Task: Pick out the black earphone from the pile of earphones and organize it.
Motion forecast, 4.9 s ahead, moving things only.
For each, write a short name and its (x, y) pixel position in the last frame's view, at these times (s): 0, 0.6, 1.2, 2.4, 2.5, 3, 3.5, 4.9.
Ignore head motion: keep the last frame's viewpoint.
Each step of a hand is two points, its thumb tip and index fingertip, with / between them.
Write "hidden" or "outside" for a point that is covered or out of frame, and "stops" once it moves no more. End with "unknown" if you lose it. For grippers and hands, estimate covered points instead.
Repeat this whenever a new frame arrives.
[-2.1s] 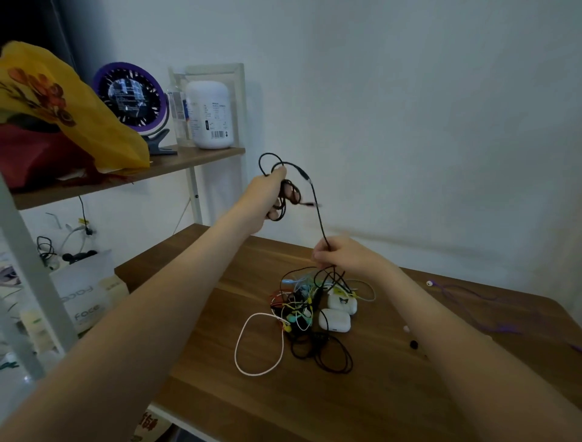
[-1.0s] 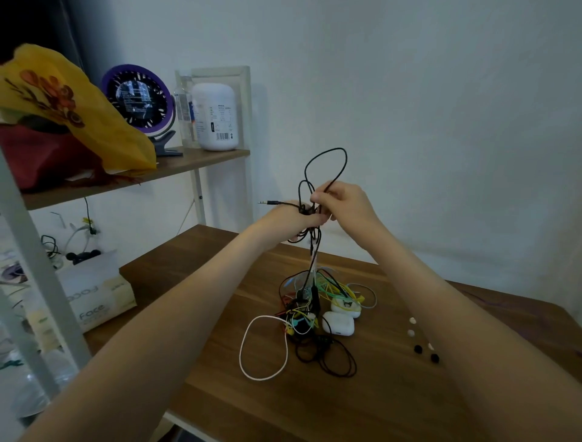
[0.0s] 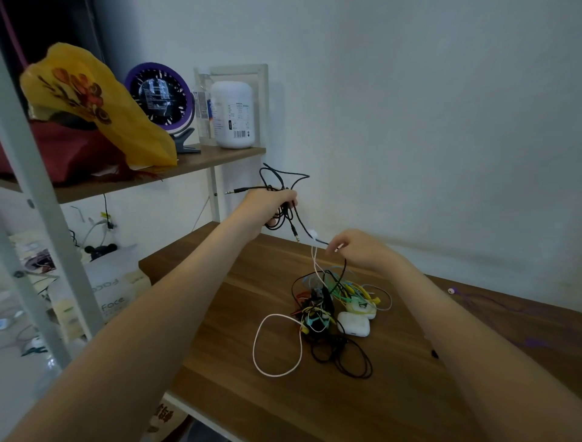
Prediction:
black wired earphone: (282, 204) (281, 187) (290, 205) (306, 230) (314, 228) (300, 225) (273, 198) (293, 205)
white wired earphone: (316, 262) (346, 284) (346, 284) (346, 284) (346, 284) (346, 284) (328, 280) (325, 278)
left hand: (296, 194)/(295, 207) (289, 174)/(289, 181) (292, 195)/(295, 206) (337, 249)/(308, 252) (353, 249)/(328, 247) (306, 207)/(308, 225) (264, 176)/(280, 195) (287, 184)/(290, 198)
right hand: (341, 250)/(324, 257) (303, 259)/(299, 267) (317, 183)/(317, 195) (315, 202)/(312, 232) (315, 190)/(310, 225) (322, 225)/(318, 236) (311, 264)/(324, 275) (316, 259)/(317, 268)

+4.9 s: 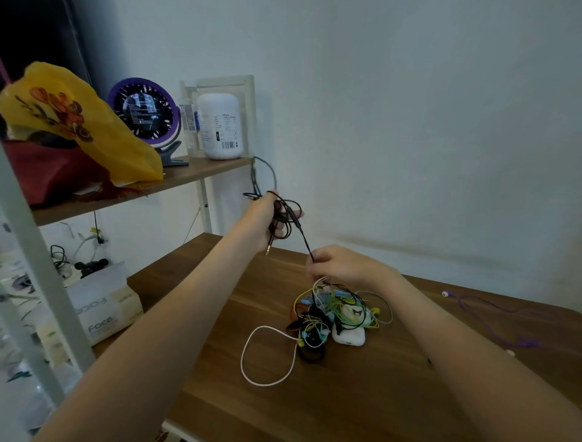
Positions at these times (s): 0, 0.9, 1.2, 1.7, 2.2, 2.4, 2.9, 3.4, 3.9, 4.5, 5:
black wired earphone: (282, 215) (293, 230) (309, 233) (298, 242) (291, 255) (292, 257) (311, 241) (430, 330) (499, 424) outside outside
white wired earphone: (316, 289) (322, 277) (322, 277) (311, 284) (318, 280) (321, 277) (360, 363) stops
left hand: (276, 194)/(279, 209) (295, 208)/(299, 224) (313, 211)/(316, 228) (301, 222)/(303, 235) (292, 241)/(296, 251) (291, 241)/(296, 251) (311, 221)/(314, 232) (450, 309)/(447, 333) (507, 440)/(471, 398) (461, 364)/(428, 373) (467, 371)/(464, 365)
right hand: (307, 269)/(309, 278) (319, 187)/(314, 212) (332, 216)/(321, 211) (311, 257)/(305, 257) (320, 264)/(315, 266) (322, 263)/(317, 263) (315, 267)/(313, 261) (491, 362)/(483, 366) outside outside/(544, 417) outside

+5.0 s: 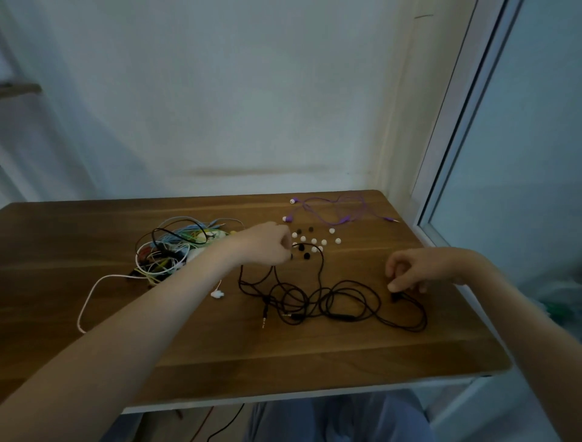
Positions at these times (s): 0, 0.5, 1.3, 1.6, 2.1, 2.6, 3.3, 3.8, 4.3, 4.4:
black wired earphone: (320, 301) (322, 309) (306, 306) (308, 306) (305, 309) stops
small dark ear tip: (311, 229) (311, 229) (311, 229) (307, 230) (300, 232) (293, 233) (294, 238) stops
left hand: (290, 250)/(292, 248) (312, 265)/(302, 281) (314, 249)/(309, 238) (293, 240)/(296, 241) (281, 241)/(286, 235) (287, 244)/(290, 239) stops
right hand: (386, 289)/(386, 280) (381, 279)/(378, 277) (309, 243)/(304, 241) (321, 228)/(314, 225) (310, 222)/(307, 222) (296, 235)/(290, 234) (296, 238)/(290, 237) (298, 241)/(290, 244) stops

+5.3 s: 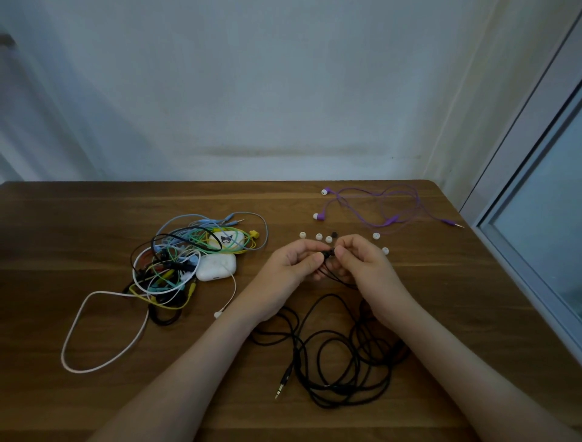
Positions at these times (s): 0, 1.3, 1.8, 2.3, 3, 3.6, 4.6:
small dark ear tip: (332, 252) (329, 253) (333, 253) (333, 253) (333, 260) (343, 249) (338, 258)
left hand: (321, 257)/(332, 249) (321, 256)/(329, 249) (323, 257)/(334, 251) (322, 257)/(333, 250) (323, 264)/(330, 261) (318, 257)/(327, 251) (326, 262)/(333, 254)
right hand: (335, 247)/(328, 248) (334, 249)/(329, 246) (338, 250)/(329, 250) (337, 248)/(325, 251) (338, 254)/(328, 260) (349, 244)/(342, 249) (342, 247)/(332, 250)

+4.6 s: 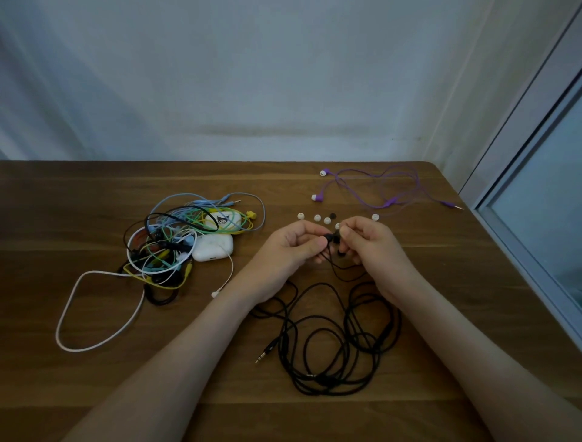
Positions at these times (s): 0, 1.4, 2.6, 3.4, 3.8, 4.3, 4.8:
left hand: (325, 242)/(332, 234) (325, 246)/(336, 239) (320, 245)/(325, 240) (320, 241)/(324, 235) (319, 242)/(331, 234) (321, 238)/(332, 242) (323, 241)/(329, 246)
right hand: (341, 227)/(331, 231) (337, 237)/(333, 242) (335, 237)/(324, 233) (335, 231)/(331, 225) (332, 235)/(326, 230) (335, 236)/(326, 237) (335, 239)/(326, 243)

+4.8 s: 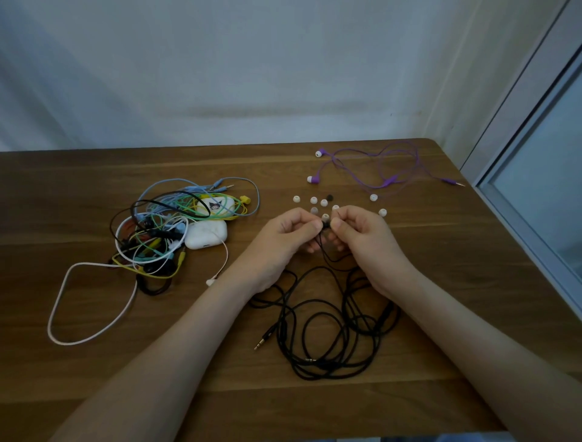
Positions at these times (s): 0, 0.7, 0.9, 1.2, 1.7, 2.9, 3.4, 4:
left hand: (320, 223)/(326, 228) (319, 227)/(329, 223) (319, 226)/(331, 217) (318, 222)/(330, 218) (317, 225)/(330, 224) (319, 226)/(329, 224) (317, 225)/(321, 221) (300, 193)/(303, 218)
right hand: (332, 221)/(323, 225) (329, 219)/(330, 215) (333, 214)/(326, 212) (333, 213)/(327, 211) (329, 219)/(325, 222) (328, 221)/(326, 222) (327, 221)/(319, 215) (305, 235)/(302, 236)

